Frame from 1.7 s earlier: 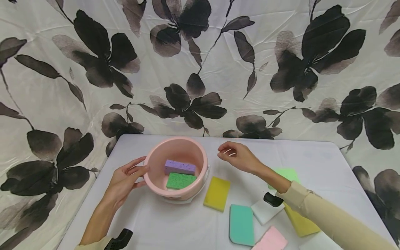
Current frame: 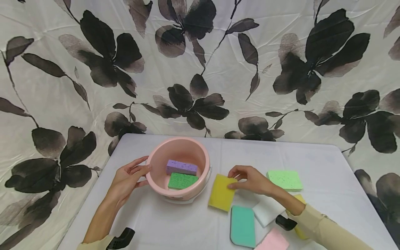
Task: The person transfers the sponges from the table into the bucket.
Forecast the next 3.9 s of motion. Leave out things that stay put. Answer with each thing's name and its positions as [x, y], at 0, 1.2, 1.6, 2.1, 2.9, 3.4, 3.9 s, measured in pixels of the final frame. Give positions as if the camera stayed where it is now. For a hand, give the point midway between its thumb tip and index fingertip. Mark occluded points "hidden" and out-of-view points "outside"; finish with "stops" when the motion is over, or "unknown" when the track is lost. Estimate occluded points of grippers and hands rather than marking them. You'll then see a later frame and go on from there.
yellow sponge: [223, 192] [219, 168] [206, 160] [192, 155] [180, 174] [176, 178] [170, 181]
right hand: [222, 182] [220, 155] [210, 146] [194, 143] [170, 164] [165, 166] [176, 160]

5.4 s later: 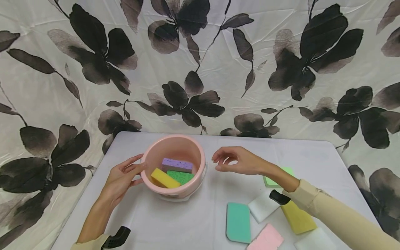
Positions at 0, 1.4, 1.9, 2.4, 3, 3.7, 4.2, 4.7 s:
teal sponge: [239, 223] [238, 223] [238, 223] [232, 214] [222, 195] [200, 165] [187, 156] [178, 162]
right hand: [209, 164] [225, 208] [226, 206] [226, 196] [219, 176] [203, 150] [189, 144] [177, 153]

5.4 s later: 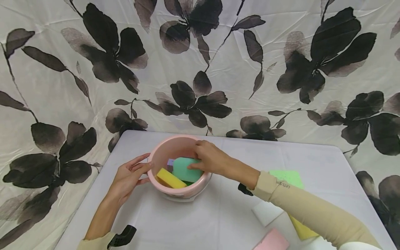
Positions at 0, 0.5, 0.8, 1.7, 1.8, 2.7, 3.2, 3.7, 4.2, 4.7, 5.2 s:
white sponge: [268, 211] [268, 211] [268, 211] [268, 211] [268, 211] [268, 211] [269, 211] [270, 211] [261, 199] [249, 189] [240, 176]
right hand: [186, 164] [194, 158] [206, 157] [230, 168] [233, 171] [245, 192] [253, 206] [255, 207] [250, 195] [240, 181] [233, 167]

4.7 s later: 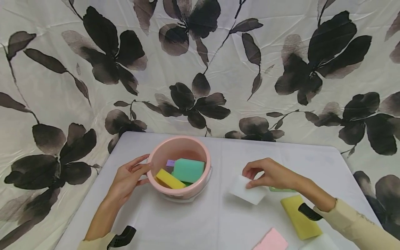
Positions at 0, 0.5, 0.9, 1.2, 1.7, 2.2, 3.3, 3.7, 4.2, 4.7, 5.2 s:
white sponge: [248, 190] [238, 177] [228, 167] [218, 159] [205, 147] [194, 141] [181, 150] [182, 154] stops
right hand: [239, 182] [232, 167] [222, 157] [215, 150] [203, 138] [191, 134] [174, 150] [179, 151] [188, 148] [205, 146] [222, 147]

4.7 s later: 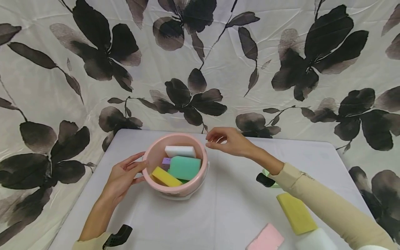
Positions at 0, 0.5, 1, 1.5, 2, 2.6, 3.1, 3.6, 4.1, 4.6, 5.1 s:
light green sponge: [271, 178] [271, 178] [271, 178] [271, 178] [271, 178] [284, 178] [285, 180] [280, 172] [272, 164] [259, 158] [244, 151]
right hand: [201, 143] [218, 143] [236, 148] [250, 153] [259, 160] [263, 170] [266, 170] [268, 162] [264, 153] [255, 146] [242, 140]

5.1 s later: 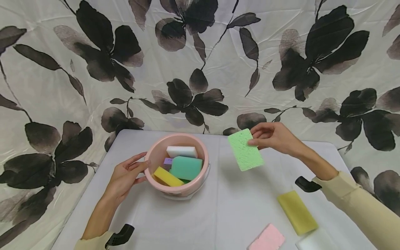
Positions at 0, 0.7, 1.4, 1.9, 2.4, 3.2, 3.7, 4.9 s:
light green sponge: [246, 150] [220, 145] [196, 145] [182, 154] [177, 163] stops
right hand: [244, 140] [219, 134] [195, 134] [178, 141] [169, 152] [185, 145] [199, 147] [233, 167]

